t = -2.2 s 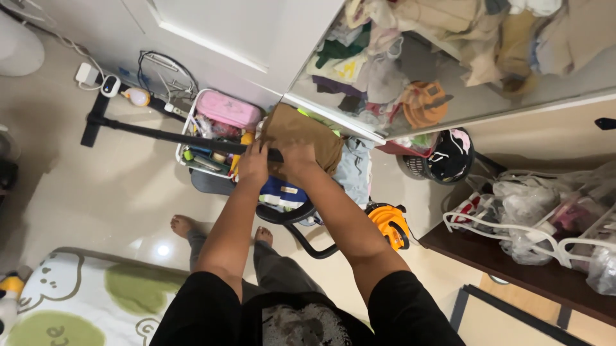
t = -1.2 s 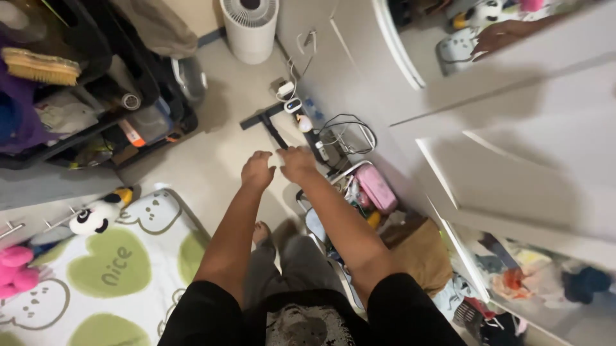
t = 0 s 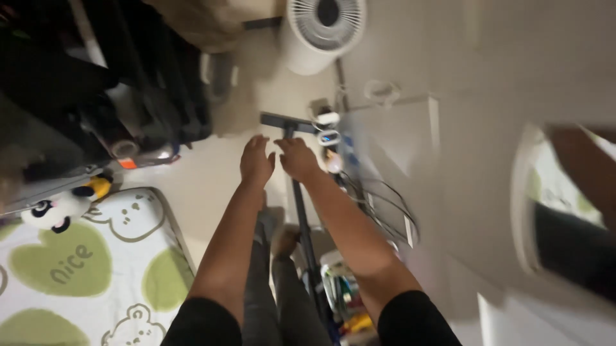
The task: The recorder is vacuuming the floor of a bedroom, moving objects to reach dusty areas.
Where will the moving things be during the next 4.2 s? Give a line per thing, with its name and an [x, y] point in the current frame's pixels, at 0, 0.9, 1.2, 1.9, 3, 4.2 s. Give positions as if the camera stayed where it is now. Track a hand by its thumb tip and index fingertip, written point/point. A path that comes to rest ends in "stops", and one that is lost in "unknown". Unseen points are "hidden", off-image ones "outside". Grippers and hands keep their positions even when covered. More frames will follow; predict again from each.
black vacuum wand with floor nozzle: [301, 211] [301, 211] [301, 211] [301, 211] [288, 250] [239, 215]
clear gray container with white handle: [219, 73] [229, 87] [235, 113] [209, 161] stops
left hand: [274, 156]/[268, 140] [223, 101]/[221, 99] [232, 131]/[232, 132] [214, 182]/[197, 171] [283, 245]/[277, 231] [243, 210]/[251, 191]
right hand: [283, 160]/[276, 143] [226, 102]/[222, 89] [231, 126]/[233, 114] [273, 195]/[271, 179] [282, 309]/[296, 280] [243, 248]/[257, 218]

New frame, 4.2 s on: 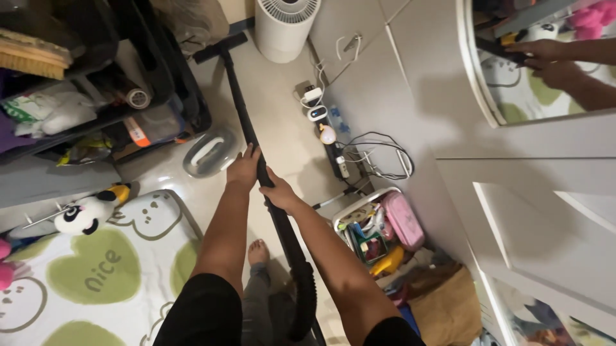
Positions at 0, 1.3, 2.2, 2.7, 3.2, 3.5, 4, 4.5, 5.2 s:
black vacuum wand with floor nozzle: [249, 133] [247, 154] [244, 154] [258, 155] [327, 179] [347, 195] [359, 205] [354, 196] [360, 214]
left hand: [254, 166]/[258, 147] [257, 198]/[260, 171] [262, 208]/[260, 178] [284, 212]/[279, 180] [365, 246]/[372, 218] [400, 256]/[404, 236] [411, 273]/[424, 248] [402, 260]/[417, 235] [235, 187]/[227, 175]
right hand: [260, 189]/[267, 166] [262, 207]/[265, 180] [263, 213]/[267, 186] [288, 212]/[288, 185] [364, 253]/[368, 215] [423, 281]/[409, 239] [438, 270]/[442, 250] [427, 260]/[427, 237] [252, 176]/[239, 164]

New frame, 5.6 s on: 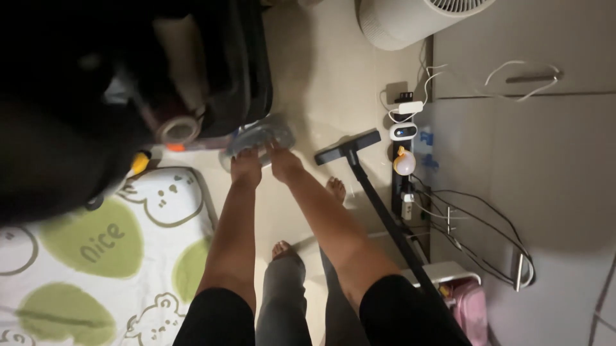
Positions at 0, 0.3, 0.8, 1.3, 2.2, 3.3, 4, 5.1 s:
black vacuum wand with floor nozzle: [404, 248] [404, 248] [404, 248] [404, 248] [404, 248] [404, 248] [404, 248] [375, 215]
clear gray container with white handle: [257, 141] [271, 139] [305, 78] [294, 60] [312, 55] stops
white cylindrical air purifier: [414, 17] [414, 17] [414, 17] [414, 17] [424, 6] [350, 8] outside outside
left hand: [257, 163]/[254, 144] [281, 152]/[275, 142] [302, 99]/[295, 88] [282, 72]/[274, 56] outside outside [459, 221]/[464, 210] [431, 345]/[417, 317]
right hand: [279, 163]/[266, 140] [287, 155]/[289, 128] [306, 103]/[305, 86] [323, 71]/[321, 44] [480, 8]/[456, 17] [393, 32]/[393, 39] [437, 248]/[451, 232] outside

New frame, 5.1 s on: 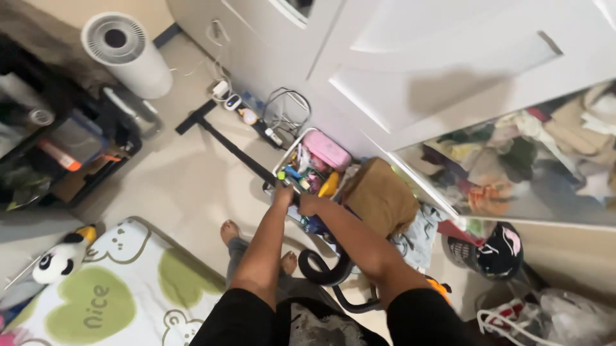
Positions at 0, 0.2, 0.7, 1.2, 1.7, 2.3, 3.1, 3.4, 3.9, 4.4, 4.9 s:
black vacuum wand with floor nozzle: [252, 164] [239, 156] [220, 127] [204, 91] [209, 99] [212, 102] [218, 89] [213, 92] [207, 111] [215, 103] [224, 118]
left hand: [291, 182]/[280, 178] [267, 172]/[251, 169] [248, 147]/[239, 142] [226, 115]/[220, 108] [235, 118]/[227, 113] [238, 121]/[223, 117] [249, 109]/[234, 106] [238, 110]/[224, 104] [226, 138]/[210, 130] [230, 127]/[226, 123] [247, 145]/[236, 138]
right hand: [298, 211]/[300, 204] [271, 199]/[269, 189] [243, 171]/[240, 154] [228, 146]/[230, 115] [238, 147]/[238, 120] [231, 141]/[227, 129] [248, 130]/[248, 110] [231, 126]/[234, 104] [215, 157]/[223, 135] [231, 147]/[235, 123] [241, 161]/[243, 142]

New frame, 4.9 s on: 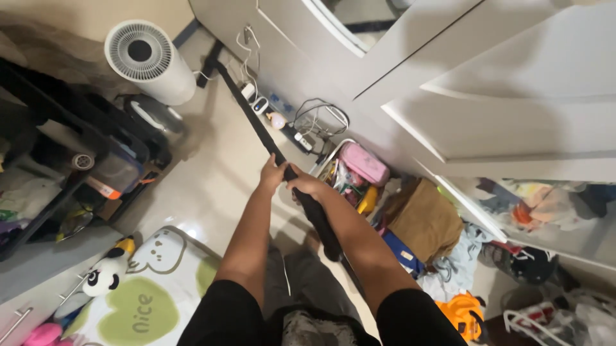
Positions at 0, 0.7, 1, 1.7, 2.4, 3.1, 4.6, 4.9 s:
black vacuum wand with floor nozzle: [260, 129] [258, 87] [253, 71] [271, 85] [264, 113] [248, 115] [269, 146] [264, 142]
left hand: [287, 162]/[275, 153] [299, 132]/[296, 110] [306, 110]/[299, 89] [313, 131]/[315, 113] [295, 160]/[302, 153] [277, 172]/[282, 165] [288, 192]/[294, 188] [276, 189]/[284, 184]
right hand: [287, 186]/[285, 161] [313, 139]/[295, 103] [316, 114]/[299, 87] [318, 139]/[313, 116] [307, 187]/[304, 153] [285, 198]/[284, 170] [292, 206]/[296, 192] [277, 199]/[279, 185]

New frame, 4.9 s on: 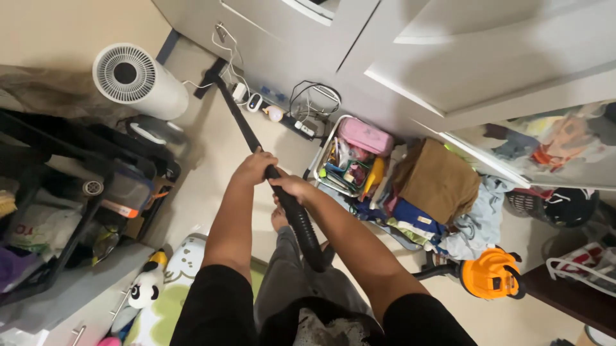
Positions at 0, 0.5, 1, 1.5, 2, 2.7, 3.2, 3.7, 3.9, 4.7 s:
black vacuum wand with floor nozzle: [245, 129] [237, 133] [217, 113] [210, 81] [246, 115] [228, 97] [239, 99] [240, 102] [233, 91] [262, 120]
left hand: [268, 171]/[274, 165] [258, 172]/[261, 167] [245, 156]/[249, 144] [248, 126]/[249, 119] [284, 157]/[286, 149] [258, 140]/[262, 134] [273, 138]/[277, 132] [272, 144]/[279, 138] [267, 135]/[273, 128] [293, 158]/[298, 149]
right hand: [268, 180]/[270, 167] [255, 181]/[257, 168] [240, 166]/[241, 146] [249, 140]/[249, 115] [284, 170]/[284, 157] [257, 154]/[261, 133] [275, 152]/[273, 134] [278, 157]/[278, 141] [274, 145]/[274, 130] [299, 173]/[295, 150]

